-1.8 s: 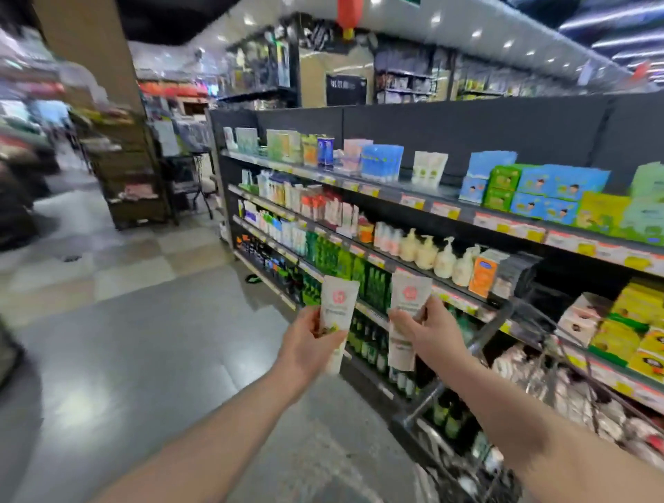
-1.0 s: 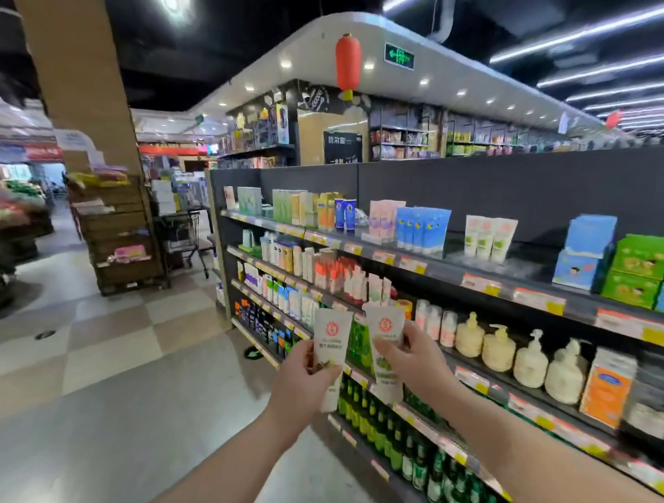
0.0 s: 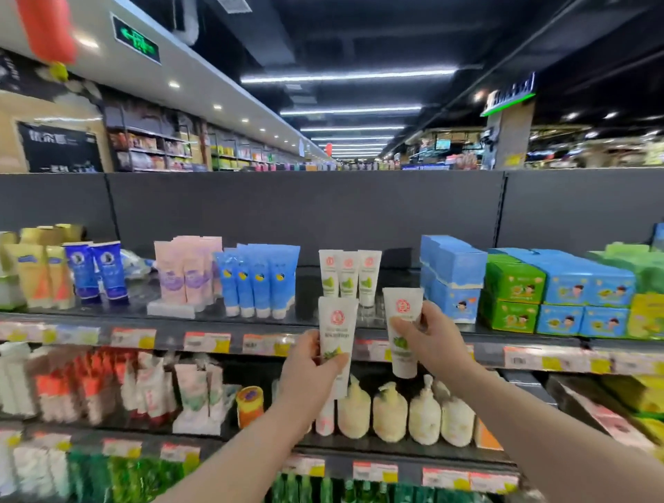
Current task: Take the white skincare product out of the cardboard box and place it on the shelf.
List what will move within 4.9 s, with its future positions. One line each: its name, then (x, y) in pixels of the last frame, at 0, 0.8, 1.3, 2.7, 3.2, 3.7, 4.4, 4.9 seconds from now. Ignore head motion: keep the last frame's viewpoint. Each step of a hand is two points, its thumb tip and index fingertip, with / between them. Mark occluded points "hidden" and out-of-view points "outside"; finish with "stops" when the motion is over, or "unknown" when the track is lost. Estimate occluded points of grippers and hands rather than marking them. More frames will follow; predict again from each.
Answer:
white skincare tube with green print: (403, 331) (391, 270) (389, 272) (387, 279) stops
white skincare tube with green print: (336, 344) (354, 275) (341, 264) (353, 264) (401, 260) (401, 271) stops
left hand: (346, 351)/(339, 332) (358, 287)/(352, 273) (346, 276)/(341, 261) (359, 277)/(356, 264) (387, 301)/(386, 294) (373, 319)/(371, 303) stops
right hand: (393, 318)/(398, 313) (385, 265)/(390, 263) (384, 266)/(387, 261) (388, 247)/(395, 232) (399, 251)/(404, 250) (406, 258)/(405, 261) (404, 263)/(408, 265) (410, 260)/(407, 258)

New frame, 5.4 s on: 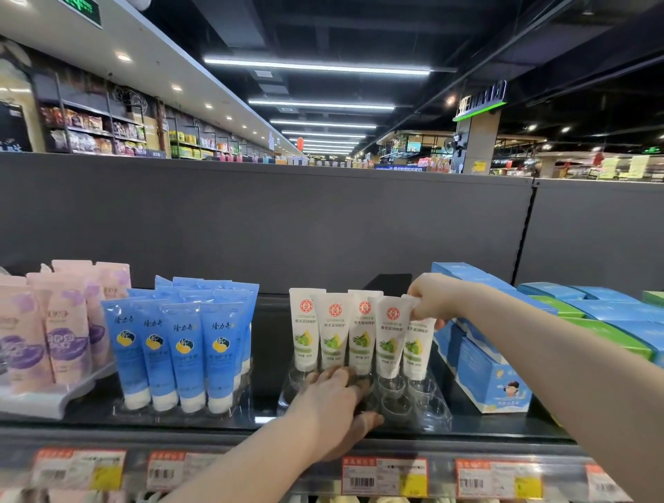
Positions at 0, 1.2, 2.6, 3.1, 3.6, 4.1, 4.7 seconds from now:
left hand: (379, 410)/(368, 377) outside unknown
right hand: (409, 311)/(412, 314) outside unknown

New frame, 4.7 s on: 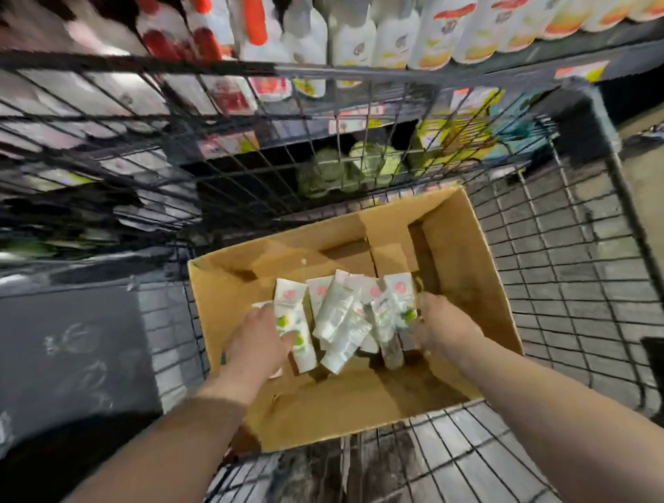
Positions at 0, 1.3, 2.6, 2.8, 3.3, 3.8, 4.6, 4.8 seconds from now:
white skincare tube with green print: (403, 305) (349, 244) hidden hidden hidden hidden hidden hidden
white skincare tube with green print: (287, 309) (146, 329) hidden hidden hidden hidden hidden hidden
left hand: (296, 330)/(276, 313) (185, 357)/(136, 342) unknown
right hand: (406, 327)/(410, 309) (329, 282)/(357, 251) unknown

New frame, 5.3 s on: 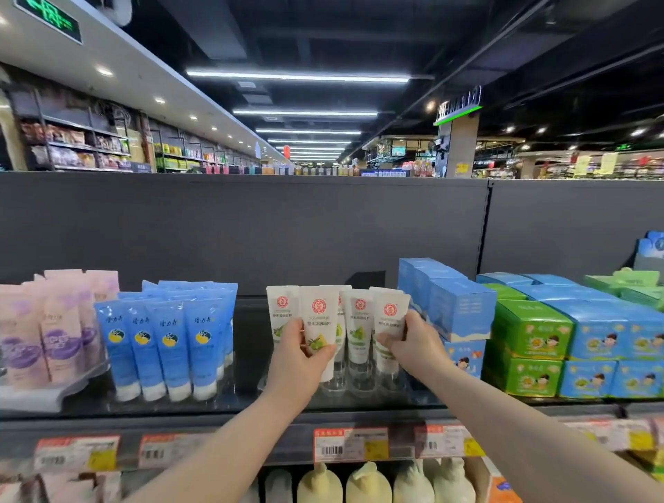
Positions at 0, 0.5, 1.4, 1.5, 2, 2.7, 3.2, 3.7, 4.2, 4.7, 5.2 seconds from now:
white skincare tube with green print: (320, 332) (330, 331) (360, 331) stops
left hand: (333, 342)/(322, 324) (343, 342)/(329, 319) (337, 389)/(322, 357) (334, 387)/(323, 357) (334, 386)/(322, 359) (335, 387)/(320, 364) (366, 404)/(356, 358) outside unknown
right hand: (380, 331)/(391, 324) (382, 327)/(398, 315) (351, 304)/(355, 298) (352, 307)/(355, 302) (356, 311)/(369, 314) (356, 311)/(353, 285) (408, 386)/(410, 346) outside unknown

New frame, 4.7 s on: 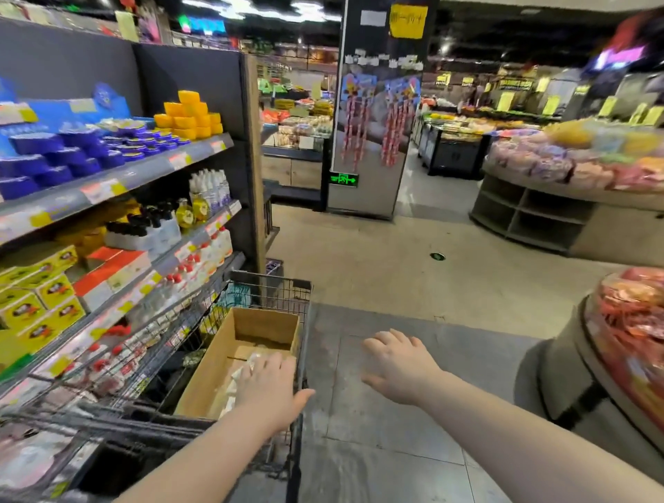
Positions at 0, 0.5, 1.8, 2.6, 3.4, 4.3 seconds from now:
white skincare tube with green print: hidden (271, 363) (271, 363) (270, 363) (252, 334) (185, 278)
white skincare tube with green print: hidden hidden (246, 343) (244, 375) (232, 360) (176, 309)
left hand: (315, 383)/(296, 358) (288, 354)/(269, 340) (257, 351)/(240, 360) (254, 376)/(238, 388) (241, 361)/(229, 373) (186, 312)/(158, 335)
right hand: (359, 372)/(364, 341) (325, 329)/(320, 311) (279, 320)/(272, 317) (272, 367)/(269, 360) (247, 335)/(243, 336) (194, 282)/(180, 281)

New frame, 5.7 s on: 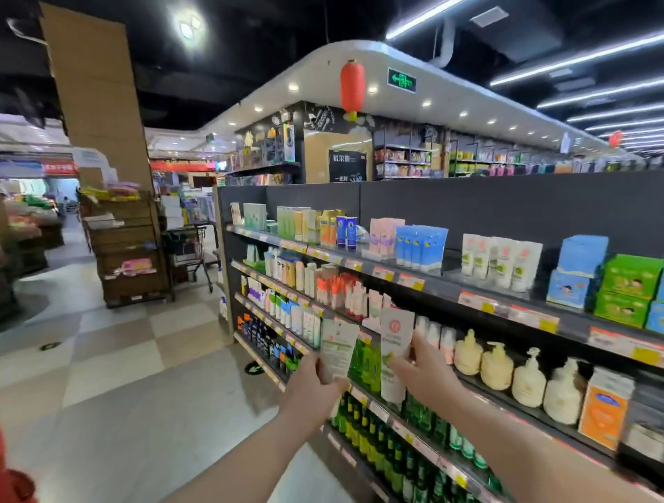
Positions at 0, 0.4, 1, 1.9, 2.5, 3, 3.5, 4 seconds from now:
white skincare tube with green print: (395, 354) (421, 307) (453, 261) (499, 255) (507, 261) stops
white skincare tube with green print: (336, 360) (371, 307) (414, 265) (461, 254) (473, 255) (478, 257) (489, 253) (493, 259)
left hand: (350, 377)/(332, 369) (380, 318)/(369, 311) (419, 272)/(414, 264) (462, 262)/(460, 252) (476, 263)/(472, 252) (480, 263)/(478, 254) (489, 259)/(490, 248) (483, 271)/(490, 261)
right hand: (390, 355)/(391, 328) (416, 308)/(418, 293) (453, 266)/(458, 257) (509, 261)/(513, 254) (516, 267)/(521, 265) (517, 272)/(522, 268) (501, 235)/(483, 228) (493, 245)/(502, 246)

